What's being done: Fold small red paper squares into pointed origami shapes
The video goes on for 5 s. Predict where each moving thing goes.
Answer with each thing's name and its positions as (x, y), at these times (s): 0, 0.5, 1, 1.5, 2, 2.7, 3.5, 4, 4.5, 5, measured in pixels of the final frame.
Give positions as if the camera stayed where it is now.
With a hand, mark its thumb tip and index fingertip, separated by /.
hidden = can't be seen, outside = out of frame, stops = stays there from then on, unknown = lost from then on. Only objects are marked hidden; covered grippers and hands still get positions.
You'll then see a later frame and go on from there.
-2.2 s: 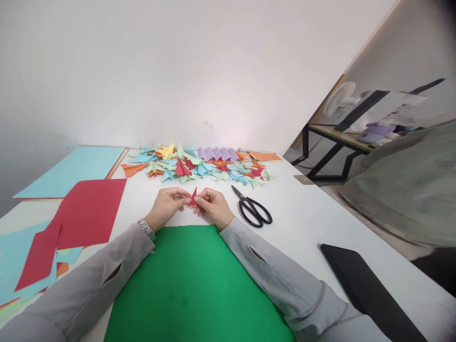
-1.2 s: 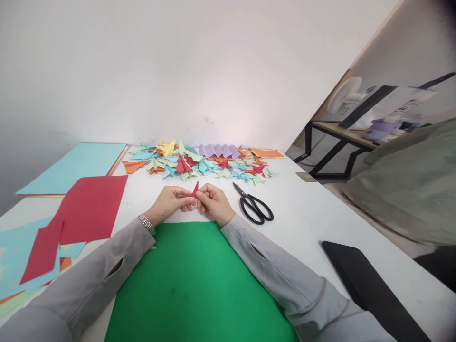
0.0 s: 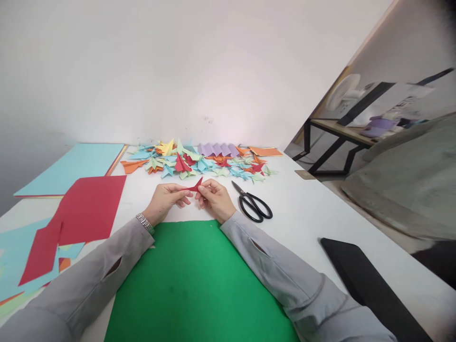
small red origami piece: (195, 188) (196, 186) (196, 188) (195, 187) (194, 190) (189, 190) (185, 191) (185, 191) (186, 191) (185, 196)
left hand: (192, 191)/(190, 193) (192, 190)/(190, 193) (188, 183)/(189, 194) (188, 185)/(187, 195) (197, 194)/(192, 201) (197, 193)/(192, 197) (194, 193)/(189, 198) stops
right hand: (198, 186)/(201, 189) (199, 185)/(201, 188) (199, 183)/(202, 187) (199, 185)/(201, 188) (199, 184)/(197, 193) (195, 191)/(196, 194) (193, 191)/(196, 195) (190, 197)/(194, 196) (190, 196)/(194, 196) (186, 199)/(193, 199)

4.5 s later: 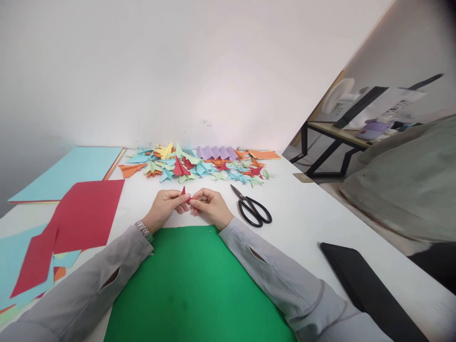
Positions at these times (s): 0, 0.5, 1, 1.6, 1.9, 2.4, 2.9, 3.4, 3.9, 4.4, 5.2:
left hand: (193, 195)/(190, 204) (192, 196)/(188, 203) (188, 187)/(187, 201) (193, 197)/(189, 203) (192, 194)/(190, 201) (194, 197)/(190, 204) (196, 199)/(187, 205) (187, 187)/(174, 201) (194, 196)/(187, 201) (195, 199)/(189, 203) (192, 196)/(188, 204)
right hand: (189, 201)/(193, 201) (185, 205)/(192, 204) (186, 208)/(194, 207) (189, 200)/(193, 203) (190, 199)/(194, 203) (196, 192)/(196, 200) (193, 196)/(195, 200) (197, 191)/(200, 196) (193, 198)/(194, 199) stops

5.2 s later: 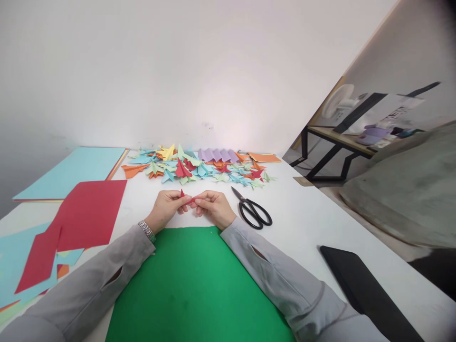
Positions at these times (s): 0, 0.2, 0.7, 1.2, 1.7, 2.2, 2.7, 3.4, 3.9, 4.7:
small red origami piece: (186, 199) (186, 199) (186, 193) (190, 193) (192, 193) (193, 194) (196, 191) stops
left hand: (194, 197)/(189, 205) (194, 196)/(189, 204) (194, 197)/(191, 197) (194, 198)/(187, 195) (195, 198)/(190, 196) (197, 200)/(193, 199) (198, 197)/(197, 197) (195, 196)/(196, 193) stops
right hand: (194, 200)/(196, 200) (196, 200)/(196, 199) (196, 196)/(197, 197) (197, 196)/(196, 192) (194, 199)/(195, 197) (194, 201)/(196, 196) (197, 196)/(198, 192) stops

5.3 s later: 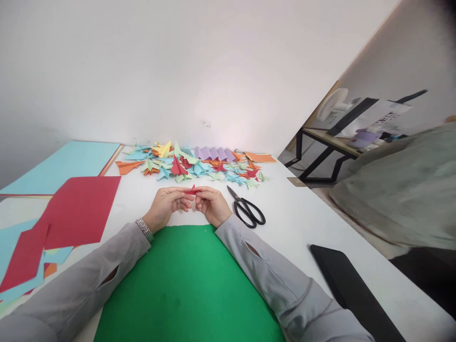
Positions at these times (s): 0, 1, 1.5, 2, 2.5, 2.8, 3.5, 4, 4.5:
left hand: (188, 195)/(192, 191) (189, 193)/(188, 193) (189, 193)/(189, 192) (186, 192)/(188, 194) (189, 192)/(187, 188) (187, 190)/(187, 189) (185, 188)/(184, 188) (183, 184)/(184, 195) (192, 197)/(188, 195)

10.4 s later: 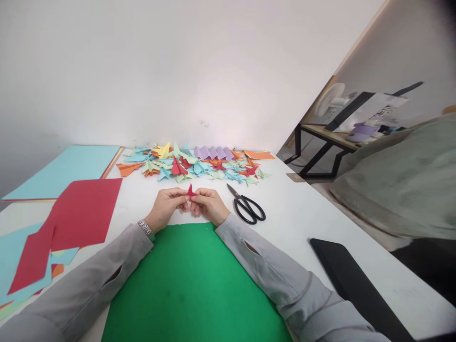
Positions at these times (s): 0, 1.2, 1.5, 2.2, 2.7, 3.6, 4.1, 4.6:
left hand: (192, 198)/(192, 196) (189, 199)/(192, 196) (189, 198)/(191, 196) (187, 192)/(184, 187) (191, 192)/(188, 197) (192, 191)/(188, 200) stops

